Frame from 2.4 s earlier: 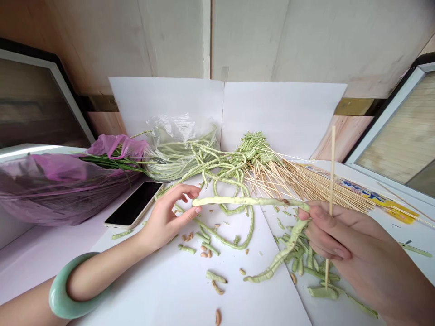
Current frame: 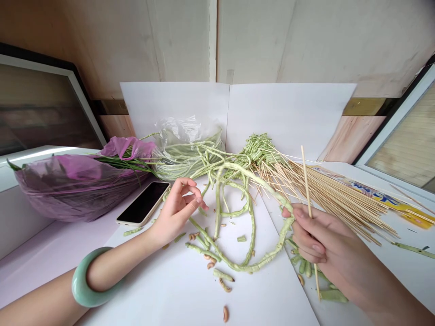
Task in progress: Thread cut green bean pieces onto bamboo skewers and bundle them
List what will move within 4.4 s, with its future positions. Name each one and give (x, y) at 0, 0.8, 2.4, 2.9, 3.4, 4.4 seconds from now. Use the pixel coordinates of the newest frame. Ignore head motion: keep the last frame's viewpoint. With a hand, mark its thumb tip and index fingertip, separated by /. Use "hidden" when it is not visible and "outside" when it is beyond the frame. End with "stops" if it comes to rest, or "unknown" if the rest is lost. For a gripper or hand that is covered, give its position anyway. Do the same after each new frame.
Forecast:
pale blemished long bean: (289, 213) (293, 207) hidden (347, 250) (346, 266) hidden
bamboo skewer: (311, 220) (315, 220) hidden (349, 203) (322, 218) (324, 218)
long green bean: (252, 244) (252, 244) (252, 244) (252, 244) (255, 248) (305, 222)
left hand: (202, 197)/(195, 189) (257, 260)/(246, 273) (214, 204)/(220, 203) (206, 211)/(218, 212) (174, 206)/(184, 209) (224, 206)/(222, 195)
right hand: (296, 206)/(294, 226) (297, 203)/(289, 206) unknown

